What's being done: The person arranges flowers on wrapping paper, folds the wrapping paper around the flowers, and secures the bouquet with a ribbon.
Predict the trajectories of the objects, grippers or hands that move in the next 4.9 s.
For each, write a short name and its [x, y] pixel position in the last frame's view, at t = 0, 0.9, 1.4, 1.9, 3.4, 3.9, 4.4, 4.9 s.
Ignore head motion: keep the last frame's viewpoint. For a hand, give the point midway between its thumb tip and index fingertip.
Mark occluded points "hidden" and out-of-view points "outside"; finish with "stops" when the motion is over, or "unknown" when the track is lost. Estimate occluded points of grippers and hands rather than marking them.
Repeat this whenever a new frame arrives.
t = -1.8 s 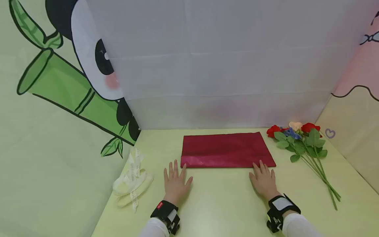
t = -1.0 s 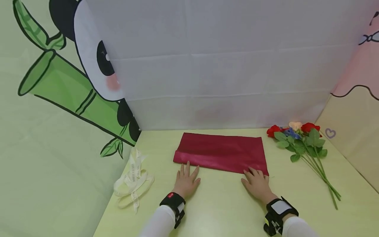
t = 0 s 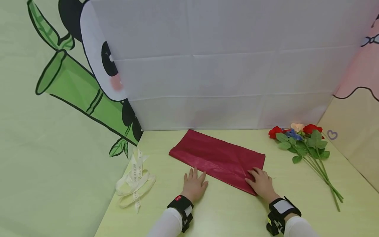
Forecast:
burgundy wrapping paper: [218, 160] [217, 156] [218, 154] [219, 167] [218, 177] [219, 172] [223, 169] [227, 167]
left hand: [201, 177] [203, 178] [205, 173] [204, 160] [197, 182] [195, 183] [203, 188] [205, 188]
right hand: [242, 176] [251, 162] [258, 158] [251, 173] unknown

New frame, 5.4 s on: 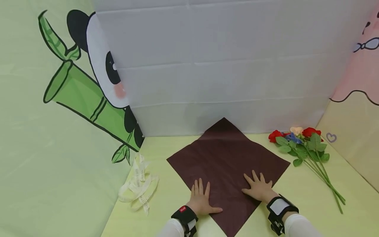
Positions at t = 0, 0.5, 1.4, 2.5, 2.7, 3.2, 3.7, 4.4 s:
red rose: [298, 155] [298, 155] [298, 154] [291, 146] [281, 129] [233, 133] [225, 150] [226, 155]
right hand: [237, 183] [248, 174] [328, 197] [301, 183] [285, 172] [232, 170] [222, 182] [222, 182]

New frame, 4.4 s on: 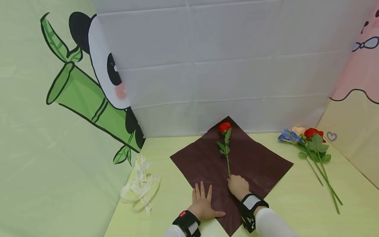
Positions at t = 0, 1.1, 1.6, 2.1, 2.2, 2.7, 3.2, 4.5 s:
red rose: [322, 163] [322, 163] [322, 163] [321, 164] [321, 165] [281, 136] [251, 137] [226, 155]
right hand: [224, 182] [248, 176] unknown

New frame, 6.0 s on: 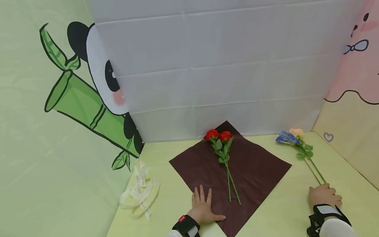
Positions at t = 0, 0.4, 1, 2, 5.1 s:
peach rose: [312, 162] [308, 163] [310, 157] [227, 145] [224, 162]
blue flower: [299, 151] [299, 151] [299, 151] [299, 151] [293, 147]
right hand: [313, 187] [316, 194] [308, 184] [231, 177] [281, 180]

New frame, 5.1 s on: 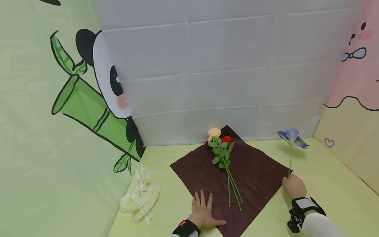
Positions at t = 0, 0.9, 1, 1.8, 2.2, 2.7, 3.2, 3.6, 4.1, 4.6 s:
blue flower: [291, 149] [236, 158] [236, 160] [239, 162] stops
right hand: [280, 181] [234, 187] [234, 188] [236, 201] [240, 208] [239, 207] [241, 206] [242, 207] [240, 203] [238, 208]

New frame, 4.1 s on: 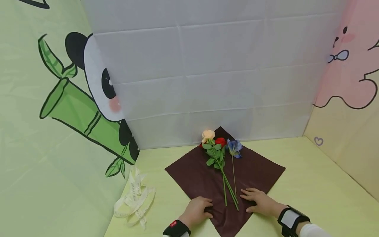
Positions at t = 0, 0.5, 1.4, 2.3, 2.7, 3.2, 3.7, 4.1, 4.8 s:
left hand: [207, 212] [206, 207] [211, 211] [202, 206] [201, 204] [201, 204] [201, 202] [201, 206] unknown

